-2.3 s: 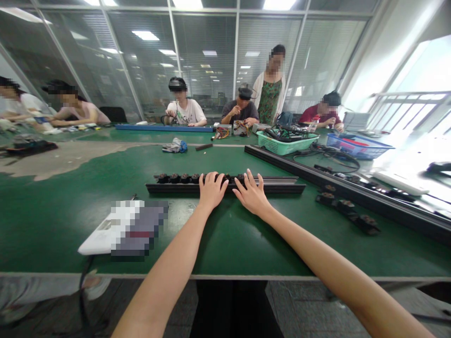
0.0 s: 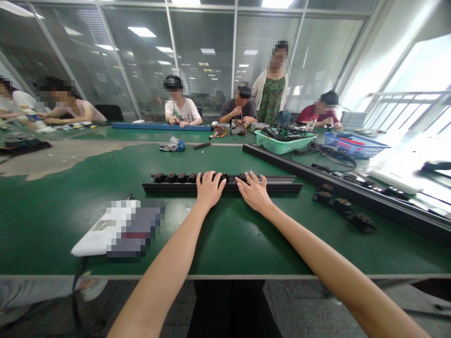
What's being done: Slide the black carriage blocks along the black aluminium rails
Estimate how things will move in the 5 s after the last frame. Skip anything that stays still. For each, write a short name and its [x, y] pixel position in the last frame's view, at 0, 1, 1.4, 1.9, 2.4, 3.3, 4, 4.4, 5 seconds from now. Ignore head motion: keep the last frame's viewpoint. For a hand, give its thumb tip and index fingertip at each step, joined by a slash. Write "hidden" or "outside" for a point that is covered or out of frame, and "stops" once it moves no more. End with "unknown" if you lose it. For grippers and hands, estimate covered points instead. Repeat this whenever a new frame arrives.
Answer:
black carriage block: [243, 177] [246, 177] [248, 178] [249, 178] [250, 178] [251, 177] [252, 177] stops
right hand: [240, 185]/[236, 178] [242, 182]/[238, 177] [242, 180]/[238, 179] [245, 179]/[237, 179] [248, 179]/[239, 179] stops

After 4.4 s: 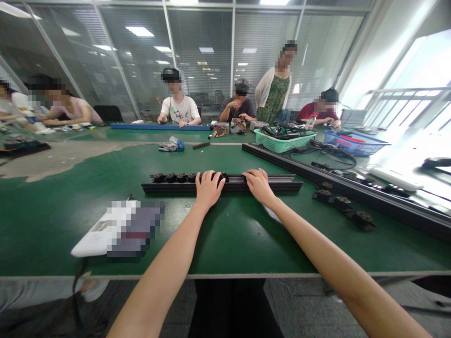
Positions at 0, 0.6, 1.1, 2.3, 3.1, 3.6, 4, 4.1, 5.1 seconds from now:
black carriage block: [253, 177] [254, 177] [255, 176] [257, 176] [259, 177] [260, 177] stops
right hand: [249, 179]/[240, 175] [249, 178]/[241, 175] [250, 178]/[243, 176] [252, 178]/[245, 176] [254, 178]/[246, 176] [255, 178]/[247, 176] [255, 178]/[248, 176] stops

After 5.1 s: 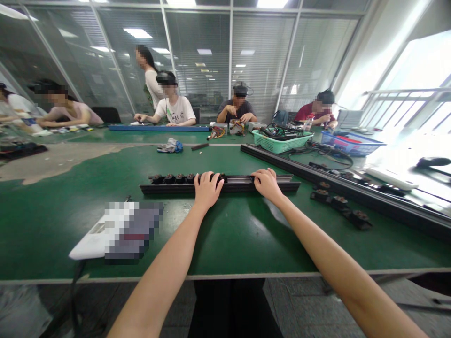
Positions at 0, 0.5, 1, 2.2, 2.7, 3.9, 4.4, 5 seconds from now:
right hand: [256, 179]/[249, 177] [257, 178]/[250, 177] [259, 178]/[252, 177] [261, 179]/[253, 177] [260, 177]/[255, 177] [264, 177]/[258, 176] stops

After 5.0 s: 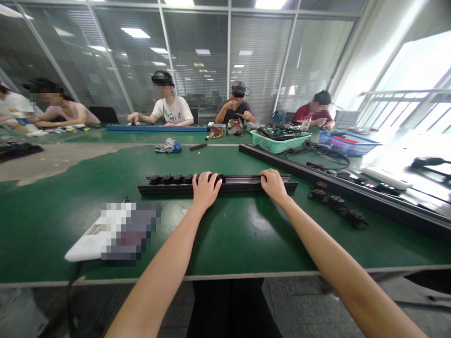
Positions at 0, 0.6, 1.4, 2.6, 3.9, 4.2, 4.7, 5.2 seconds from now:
black carriage block: [268, 177] [270, 178] [271, 178] [274, 177] [278, 177] stops
right hand: [263, 177]/[258, 177] [265, 177]/[260, 177] [267, 177]/[262, 177] [270, 177]/[264, 177] [275, 177]/[270, 177] stops

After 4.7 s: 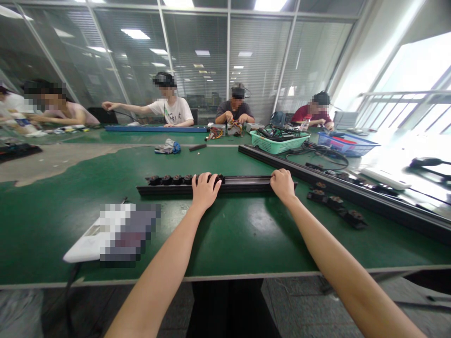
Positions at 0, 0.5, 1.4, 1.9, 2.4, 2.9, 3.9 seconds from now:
right hand: [275, 177]/[270, 177] [277, 177]/[272, 177] [279, 177]/[273, 177] [280, 176]/[275, 177] [281, 176]/[277, 177] [282, 176]/[278, 177] [285, 177]/[281, 176]

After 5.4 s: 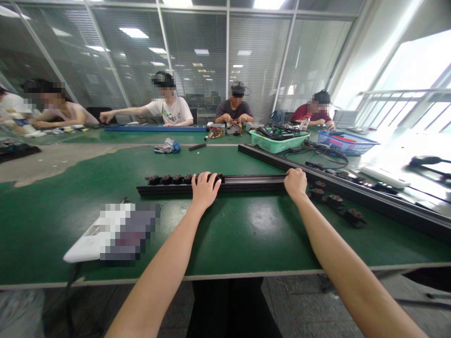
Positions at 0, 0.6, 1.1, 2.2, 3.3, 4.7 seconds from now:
black carriage block: [294, 177] [311, 180] [328, 187] [331, 190] stops
right hand: [291, 175]/[287, 174] [306, 180]/[302, 177] [309, 181]/[309, 181] [219, 178]/[217, 178] [223, 179]/[220, 176] [225, 179]/[222, 176]

